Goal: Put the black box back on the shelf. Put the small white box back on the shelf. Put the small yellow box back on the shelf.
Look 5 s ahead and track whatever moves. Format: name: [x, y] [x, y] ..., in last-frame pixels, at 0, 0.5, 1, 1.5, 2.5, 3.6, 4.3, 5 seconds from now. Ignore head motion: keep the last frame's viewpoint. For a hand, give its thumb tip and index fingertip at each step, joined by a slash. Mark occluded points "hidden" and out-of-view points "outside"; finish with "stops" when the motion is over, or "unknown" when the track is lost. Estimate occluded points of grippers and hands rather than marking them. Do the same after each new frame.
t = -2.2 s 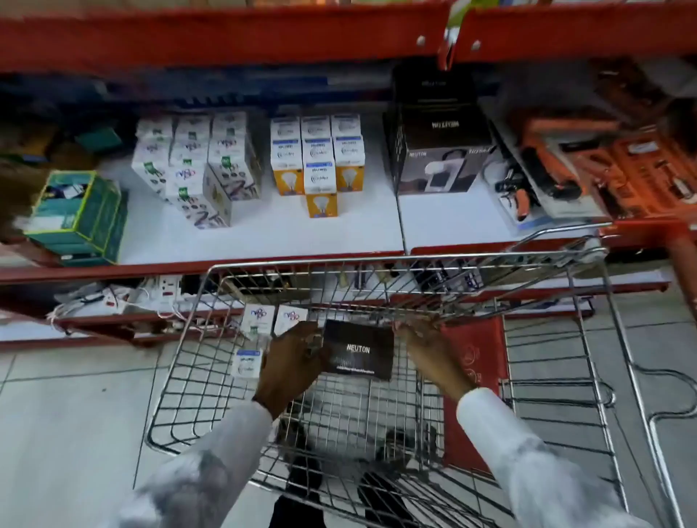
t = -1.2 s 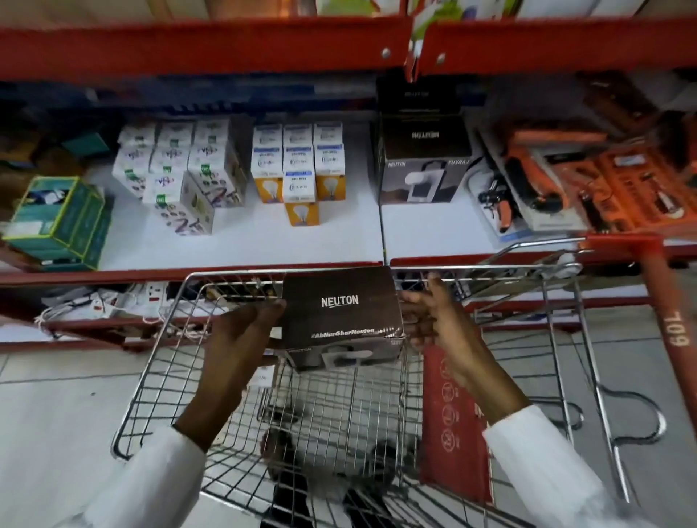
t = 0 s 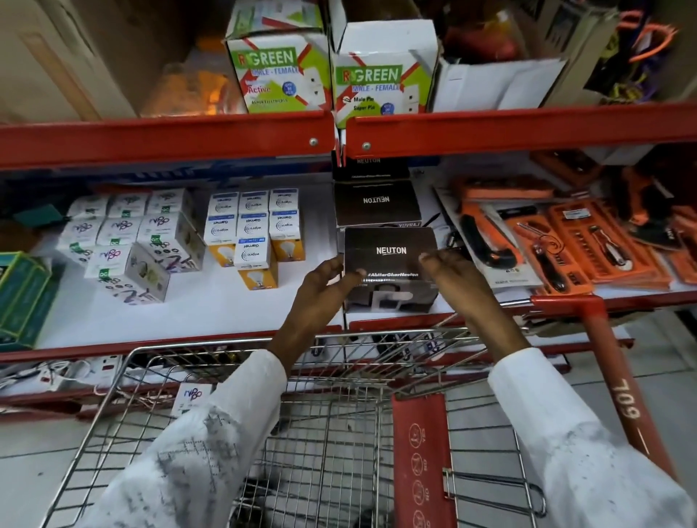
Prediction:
small white Nippo box: [192, 398] [192, 398] [192, 398] [149, 375] [24, 306] [76, 275] stops
small white Nippo box: [227, 401] [227, 401] [227, 401] [217, 401] [136, 289] [151, 267] stops
small yellow and white bulb box: [210, 451] [210, 451] [210, 451] [210, 451] [210, 451] [210, 451] [210, 451] [216, 437]
left hand: [362, 269]/[354, 256] [234, 396]/[215, 339] [172, 444]/[183, 397] [170, 418]/[202, 382] [1, 344]/[8, 287] [50, 301]/[67, 255] [140, 461]/[148, 389] [155, 464]/[182, 431]
right hand: [419, 253]/[417, 257] [312, 379]/[332, 319] [215, 440]/[221, 388] [226, 420]/[228, 377] [113, 321]/[137, 261] [144, 285]/[146, 240] [194, 463]/[209, 396] [211, 462]/[220, 414]

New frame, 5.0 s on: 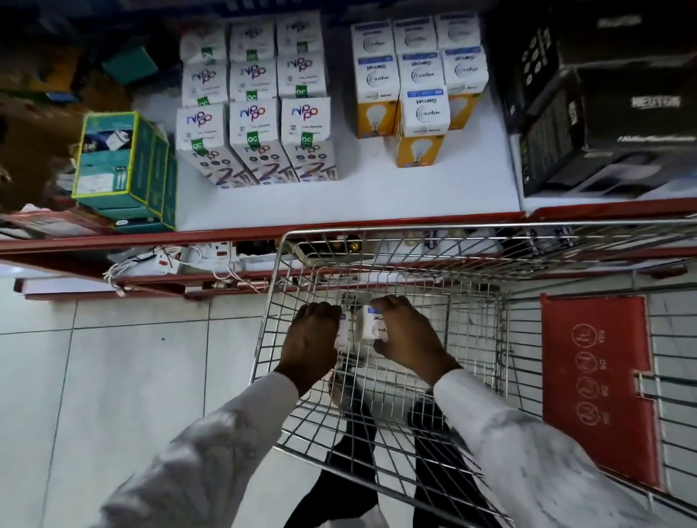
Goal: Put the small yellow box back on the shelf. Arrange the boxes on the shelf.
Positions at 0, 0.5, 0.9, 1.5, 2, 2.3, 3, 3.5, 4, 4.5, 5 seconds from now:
small yellow and white bulb box: [343, 331] [382, 223] [386, 140] [387, 132] [381, 132] [378, 134] [377, 133] [380, 129] stops
small yellow and white bulb box: [374, 324] [482, 221] [494, 124] [468, 121] [470, 125] [470, 127] [465, 128] [465, 123] stops
left hand: [322, 345]/[337, 317] [383, 253]/[380, 185] [388, 168]/[384, 107] [379, 155]/[383, 105] [373, 165]/[377, 97] [393, 176]/[358, 173] [385, 128]/[376, 144] [387, 122]/[379, 139] [386, 121]/[381, 137] [388, 116]/[382, 138] [319, 172]/[338, 175]
right hand: [375, 347]/[372, 303] [482, 264]/[477, 187] [500, 157]/[498, 104] [480, 143]/[472, 93] [474, 149]/[487, 85] [465, 165]/[492, 155] [463, 116]/[469, 132] [463, 113]/[473, 121] [463, 109]/[473, 116] [464, 108]/[469, 114] [449, 147]/[448, 156]

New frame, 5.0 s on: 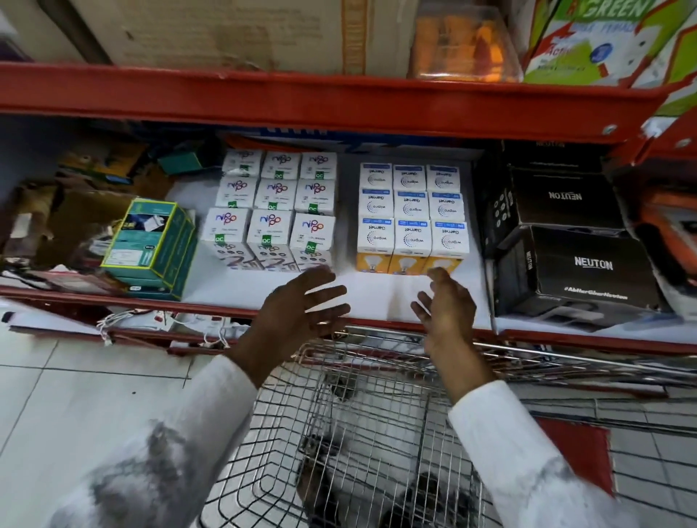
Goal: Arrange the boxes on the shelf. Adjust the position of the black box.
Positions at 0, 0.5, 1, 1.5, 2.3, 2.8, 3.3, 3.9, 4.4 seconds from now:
black Neuton box: [583, 277] [583, 277] [583, 277] [583, 277] [583, 277] [583, 277] [583, 277] [552, 271] [545, 268]
left hand: [318, 277]/[334, 280] [206, 248]/[206, 252] [219, 226]/[221, 243] [222, 228]/[230, 246] [210, 225]/[217, 242] [326, 283]/[344, 281] [522, 282]/[532, 287] [571, 299]/[540, 276] [540, 294]/[524, 271]
right hand: [430, 271]/[430, 276] [318, 250]/[325, 254] [309, 240]/[328, 240] [309, 243]/[319, 242] [309, 242]/[321, 244] [439, 300]/[439, 292] [686, 293]/[683, 287] [649, 291]/[637, 277] [649, 291]/[646, 270]

